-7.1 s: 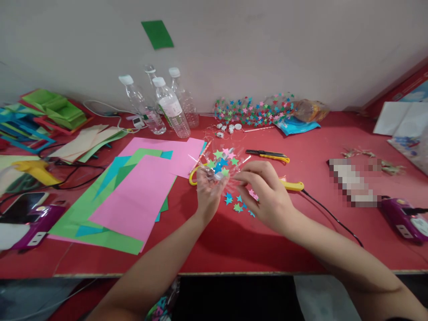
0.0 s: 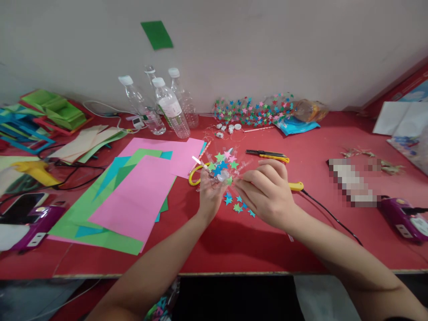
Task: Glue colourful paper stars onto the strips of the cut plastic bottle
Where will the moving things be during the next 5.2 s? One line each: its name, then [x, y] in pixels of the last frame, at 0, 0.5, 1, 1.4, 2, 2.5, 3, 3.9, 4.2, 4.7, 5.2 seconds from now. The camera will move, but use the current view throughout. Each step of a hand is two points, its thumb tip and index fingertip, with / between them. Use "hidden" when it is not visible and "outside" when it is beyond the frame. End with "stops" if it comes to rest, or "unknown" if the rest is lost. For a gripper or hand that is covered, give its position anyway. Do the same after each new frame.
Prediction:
right hand: [241, 184]/[236, 190] [241, 181]/[238, 186] [240, 184]/[238, 190] [241, 185]/[238, 182] [238, 184]/[237, 186] [239, 184]/[238, 181] [249, 181]/[245, 182] [235, 187]/[234, 189] [234, 187]/[235, 194] [237, 186]/[235, 184] [234, 193]/[232, 189]

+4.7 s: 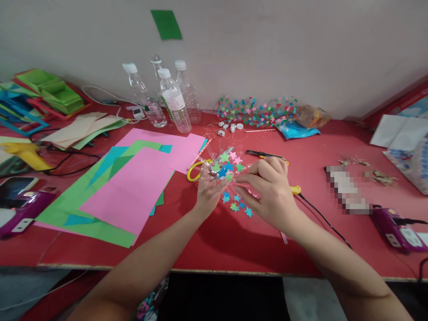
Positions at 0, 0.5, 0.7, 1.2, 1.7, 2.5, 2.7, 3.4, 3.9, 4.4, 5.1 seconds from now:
left hand: [218, 173]/[211, 163] [230, 177]/[217, 171] [230, 177]/[215, 172] [228, 174]/[214, 170] [228, 176]/[214, 170] [229, 175]/[214, 167] [229, 174]/[215, 168] [229, 176]/[215, 170] stops
right hand: [237, 184]/[236, 183] [234, 192]/[233, 187] [237, 186]/[233, 185] [247, 179]/[243, 180] [239, 183]/[235, 182] [238, 183]/[232, 181] [239, 183]/[232, 184] [240, 181]/[238, 187] [241, 184]/[239, 196] [239, 185]/[233, 181] [238, 183]/[235, 180]

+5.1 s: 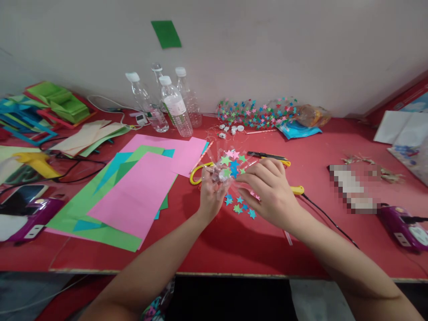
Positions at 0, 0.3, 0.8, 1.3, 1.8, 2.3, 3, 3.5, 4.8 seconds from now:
right hand: [240, 186]/[237, 182] [249, 182]/[246, 180] [244, 183]/[243, 181] [241, 188]/[236, 185] [240, 188]/[234, 188] [238, 189]/[232, 191] [241, 188]/[235, 196] [238, 188]/[234, 191] [247, 185]/[241, 195]

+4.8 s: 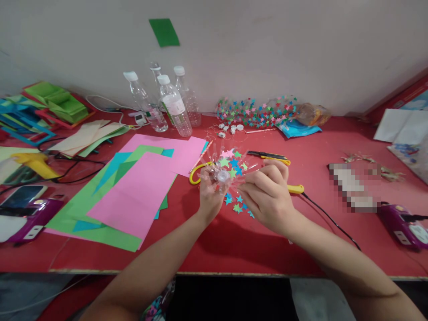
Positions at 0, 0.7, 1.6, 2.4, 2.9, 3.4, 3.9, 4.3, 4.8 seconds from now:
right hand: [246, 184]/[240, 194] [238, 186]/[238, 187] [245, 192]/[241, 189] [252, 181]/[245, 178] [244, 183]/[240, 185] [243, 187]/[237, 187] [239, 187]/[234, 188] [240, 186]/[235, 190] [240, 187]/[233, 185]

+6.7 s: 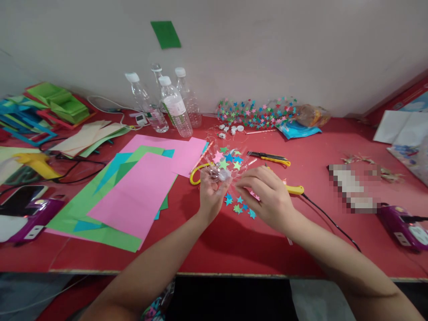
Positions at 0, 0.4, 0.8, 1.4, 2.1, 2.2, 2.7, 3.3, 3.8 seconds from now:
right hand: [240, 188]/[235, 188] [240, 189]/[236, 189] [241, 189]/[236, 189] [242, 185]/[239, 183] [248, 183]/[243, 180] [249, 181]/[244, 180] [242, 185]/[239, 179] [241, 184]/[238, 183] [243, 191]/[239, 198]

